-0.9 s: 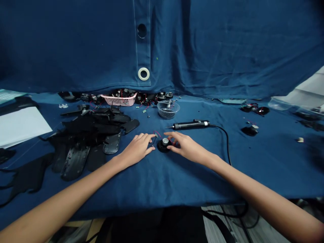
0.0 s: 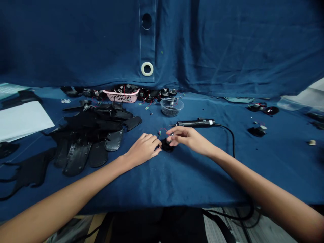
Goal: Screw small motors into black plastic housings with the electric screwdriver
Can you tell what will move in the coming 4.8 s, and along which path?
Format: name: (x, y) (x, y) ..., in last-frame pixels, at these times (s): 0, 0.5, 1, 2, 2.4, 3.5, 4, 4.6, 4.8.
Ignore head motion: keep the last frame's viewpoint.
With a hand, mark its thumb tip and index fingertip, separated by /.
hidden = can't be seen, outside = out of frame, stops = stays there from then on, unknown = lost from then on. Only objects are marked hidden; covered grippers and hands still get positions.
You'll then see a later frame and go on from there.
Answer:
small motor with red wires: (169, 142) (167, 135) (167, 136) (169, 137) (169, 137) (171, 141) (173, 139) stops
black plastic housing: (133, 124) (133, 124) (133, 124) (133, 124) (133, 124) (150, 126) (145, 144) (155, 144) (159, 143)
left hand: (161, 149)/(160, 146) (159, 148)/(158, 147) (158, 128)/(162, 128) (164, 96)/(168, 88) (166, 58)/(158, 63) (156, 129)/(149, 111) (149, 148)/(149, 134) (158, 153)/(159, 140) (164, 151)/(165, 140)
right hand: (172, 137)/(167, 135) (172, 132)/(166, 130) (170, 132)/(165, 132) (158, 111)/(153, 86) (159, 106)/(157, 103) (170, 145)/(165, 138) (174, 143)/(173, 140) stops

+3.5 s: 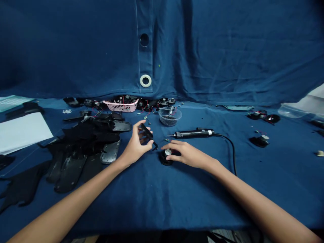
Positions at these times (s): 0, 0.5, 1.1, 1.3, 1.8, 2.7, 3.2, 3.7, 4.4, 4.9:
black plastic housing: (146, 136) (142, 154) (153, 155) (157, 153) stops
left hand: (152, 140)/(146, 122) (145, 161)/(146, 145) (155, 165)/(156, 151) (161, 164)/(162, 152) (160, 162)/(162, 153) (161, 162)/(164, 152) (156, 158)/(167, 158) stops
right hand: (167, 157)/(162, 150) (171, 155)/(171, 151) (169, 155)/(167, 149) (170, 156)/(169, 151) (170, 155)/(169, 150) (169, 161)/(164, 144) (168, 162)/(163, 146) (168, 165)/(165, 147) (168, 164)/(165, 146) (169, 155)/(167, 151)

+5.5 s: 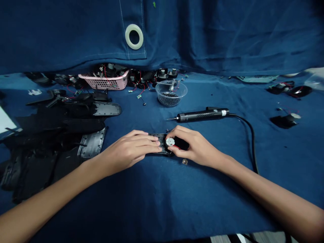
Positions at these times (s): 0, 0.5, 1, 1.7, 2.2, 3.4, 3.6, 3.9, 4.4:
black plastic housing: (157, 144) (158, 145) (158, 146) (157, 146) (157, 146) (156, 149) (157, 149) (158, 148) (157, 151)
left hand: (146, 151)/(161, 151) (149, 153)/(161, 154) (147, 155)/(161, 154) (147, 157)/(162, 154) (149, 157)/(162, 154) (153, 160)/(162, 156) (155, 158)/(162, 154) (153, 160)/(163, 153) (160, 146)/(170, 143)
right hand: (170, 148)/(167, 143) (171, 150)/(168, 144) (170, 152)/(165, 143) (167, 161)/(160, 138) (167, 162)/(159, 135) (165, 162)/(159, 139) (166, 161)/(159, 138) (166, 161)/(160, 139) (166, 160)/(161, 133)

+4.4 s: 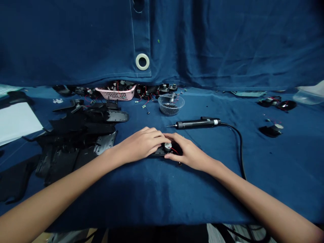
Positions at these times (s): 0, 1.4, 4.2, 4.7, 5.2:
left hand: (161, 146)/(169, 145) (154, 156)/(164, 153) (152, 154)/(160, 152) stops

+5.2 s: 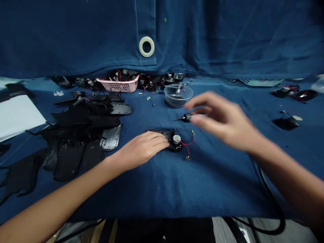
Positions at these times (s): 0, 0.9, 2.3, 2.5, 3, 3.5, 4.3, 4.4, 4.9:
small motor with red wires: (177, 140) (177, 139) (177, 139) (177, 139) (177, 140) (177, 139) (156, 137) (153, 141) (152, 143)
black plastic housing: (165, 139) (166, 139) (166, 139) (166, 139) (166, 140) (167, 139) (171, 149) (168, 150) (167, 151)
black electric screwdriver: (202, 117) (202, 117) (202, 117) (202, 117) (202, 117) (202, 117) (207, 115) (206, 115) (242, 97)
left hand: (161, 148)/(170, 145) (160, 147)/(169, 145) (157, 145)/(170, 144) (157, 145)/(170, 144) (155, 146)/(169, 144) (159, 147)/(170, 145) (156, 142)/(153, 137) (153, 145)/(148, 140) (153, 157)/(163, 133)
right hand: (186, 129)/(180, 115) (173, 150)/(168, 132) (175, 151)/(170, 132) (175, 151)/(171, 132) (176, 152)/(170, 132) (174, 154)/(170, 133) (200, 109)/(196, 118) (201, 110)/(196, 118) (221, 95)/(214, 98)

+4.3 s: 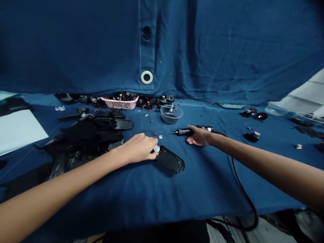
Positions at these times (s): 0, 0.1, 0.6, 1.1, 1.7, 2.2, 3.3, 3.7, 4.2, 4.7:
black electric screwdriver: (194, 130) (194, 130) (216, 119) (200, 126) (202, 126) (204, 127) (203, 129) (198, 131) (194, 134) (193, 134)
left hand: (157, 153)/(154, 149) (154, 156)/(150, 152) (155, 166)/(162, 146) (162, 133)/(161, 129) (171, 121)/(173, 119) (173, 115)/(171, 115) (162, 138)/(166, 131) (164, 141)/(164, 142) (167, 144)/(167, 144) (169, 145)/(167, 145)
right hand: (189, 126)/(186, 133) (190, 126)/(187, 133) (203, 116)/(198, 118) (193, 124)/(188, 128) (196, 125)/(191, 130) (197, 125)/(191, 130) (198, 125)/(189, 132) (195, 127)/(186, 135) (191, 130)/(183, 138) (189, 131)/(181, 140)

